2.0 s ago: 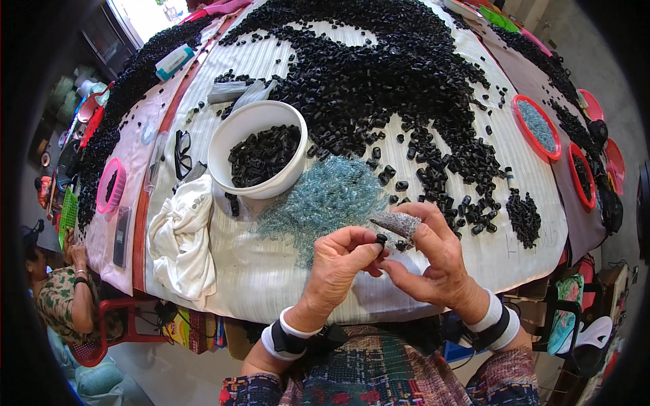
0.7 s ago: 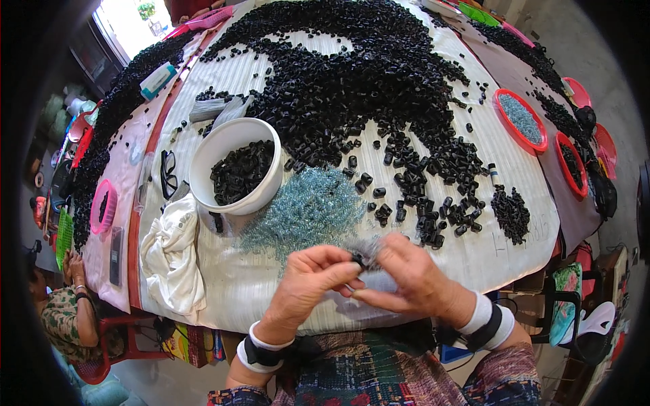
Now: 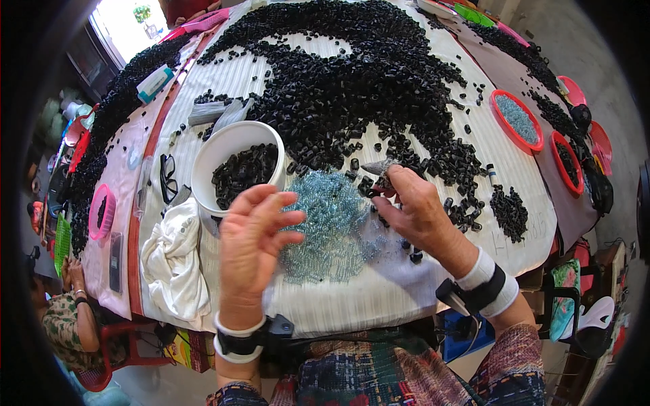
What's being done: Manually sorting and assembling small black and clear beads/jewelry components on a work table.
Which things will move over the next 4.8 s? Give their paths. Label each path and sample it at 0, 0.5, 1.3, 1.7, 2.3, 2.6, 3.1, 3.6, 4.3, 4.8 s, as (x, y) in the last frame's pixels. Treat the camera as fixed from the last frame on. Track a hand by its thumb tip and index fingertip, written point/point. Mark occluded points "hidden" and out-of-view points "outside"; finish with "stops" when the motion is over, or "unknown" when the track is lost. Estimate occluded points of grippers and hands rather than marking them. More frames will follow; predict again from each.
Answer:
small black plastic cap: hidden (329, 228) (360, 244) (363, 245) (368, 245) (368, 243) (361, 238) (348, 234) (362, 242) (361, 243)
left hand: (266, 197)/(273, 188) (318, 229)/(324, 219) (354, 252)/(356, 239) unknown
right hand: (381, 201)/(380, 178) (389, 224)/(379, 210) (371, 230)/(372, 184) (375, 235)/(377, 188) (384, 250)/(374, 220) (378, 252)/(372, 217) (409, 207)/(404, 184) (384, 210)/(377, 197) (374, 228)/(369, 203) (373, 239)/(368, 217)

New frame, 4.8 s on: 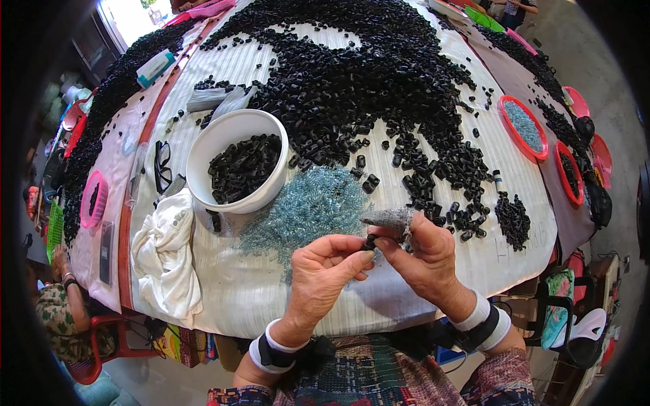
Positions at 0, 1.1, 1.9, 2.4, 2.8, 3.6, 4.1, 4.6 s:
small black plastic cap: (367, 246) (361, 246) (371, 258) (237, 162) hidden hidden hidden hidden
left hand: (366, 256)/(363, 242) (354, 250)/(357, 243) (359, 257)/(362, 252) (219, 166)/(230, 164) (268, 199)/(278, 188) (341, 235)/(345, 228) (342, 244)/(344, 235) (335, 243)/(340, 232)
right hand: (379, 242)/(377, 219) (356, 264)/(371, 247) (366, 273)/(383, 255) (423, 216)/(423, 203) (400, 218)/(394, 205) (400, 222)/(393, 212) (354, 275)/(339, 246) (350, 267)/(338, 232)

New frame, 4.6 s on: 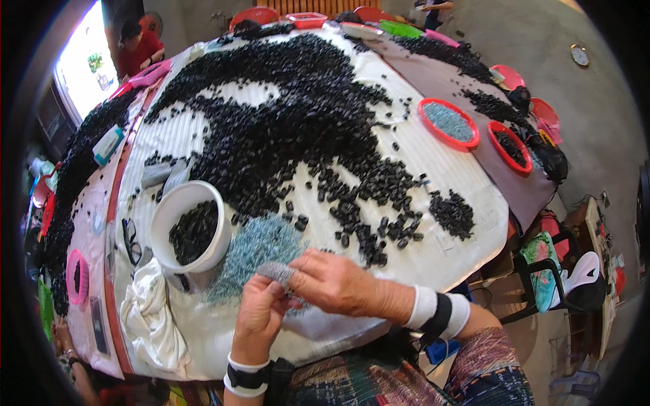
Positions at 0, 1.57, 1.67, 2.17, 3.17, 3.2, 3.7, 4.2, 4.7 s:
left hand: (282, 279)/(285, 269) (287, 286)/(287, 275) (287, 286)/(287, 275) (290, 281)/(292, 270) (298, 287)/(300, 276) (298, 288)/(299, 276) (300, 285)/(299, 270) (300, 284)/(297, 271) (292, 281)/(293, 270)
right hand: (297, 296)/(275, 269) (335, 259)/(327, 248) (333, 259)/(327, 248) (332, 247)/(325, 238) (322, 264)/(312, 246) (318, 266)/(307, 245) (306, 268)/(301, 254) (318, 280)/(295, 264) (352, 234)/(337, 219)

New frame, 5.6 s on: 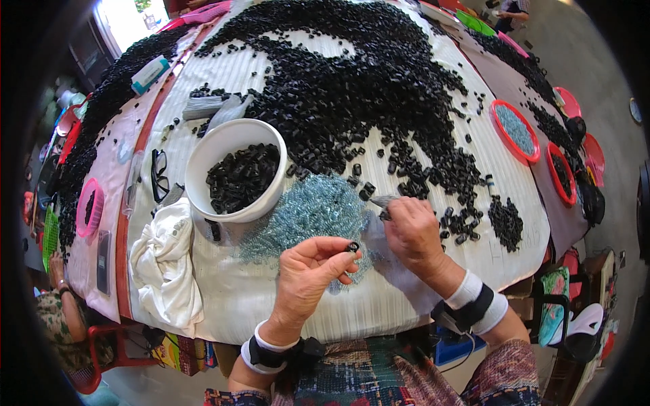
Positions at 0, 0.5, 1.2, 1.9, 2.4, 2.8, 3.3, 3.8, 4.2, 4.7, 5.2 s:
small black plastic cap: (352, 247) (355, 248) (355, 255) (350, 250) (352, 259) (355, 257) (335, 240) hidden hidden hidden hidden
small black plastic insert: (385, 214) (362, 241) hidden hidden hidden hidden hidden hidden hidden hidden hidden
left hand: (348, 255)/(349, 244) (350, 259)/(350, 245) (353, 262)/(353, 249) (345, 254)/(349, 250) (349, 261)/(354, 258) (352, 260)/(357, 259) (326, 241)/(333, 237) (219, 173)/(231, 163) (314, 235)/(324, 226) (356, 254)/(355, 245) (349, 261)/(349, 252)
right hand: (391, 219)/(389, 212) (375, 249)/(369, 226) (370, 255)/(370, 248) (353, 274)/(356, 243) (353, 270)/(368, 261) (356, 271)/(371, 262) (397, 238)/(404, 223) (408, 223)/(408, 212) (401, 237)/(396, 226) (384, 253)/(375, 225) (415, 238)/(410, 222)

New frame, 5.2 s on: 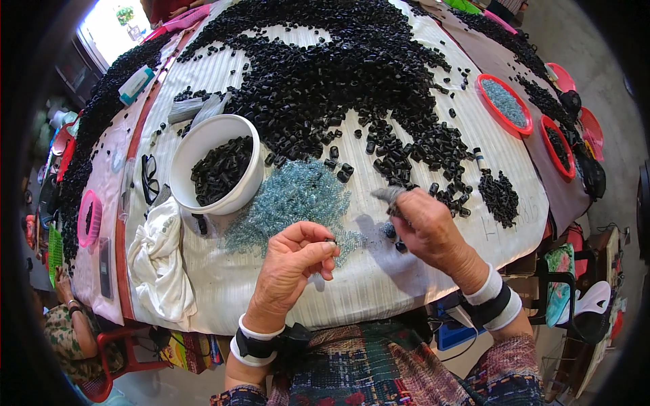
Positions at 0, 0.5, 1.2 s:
small black plastic cap: (333, 242) (329, 235) (333, 227)
left hand: (327, 243)/(329, 235) (327, 237)/(327, 228) (338, 233)/(338, 216)
right hand: (399, 217)/(391, 201) (389, 214)/(385, 202) (382, 237)/(369, 215)

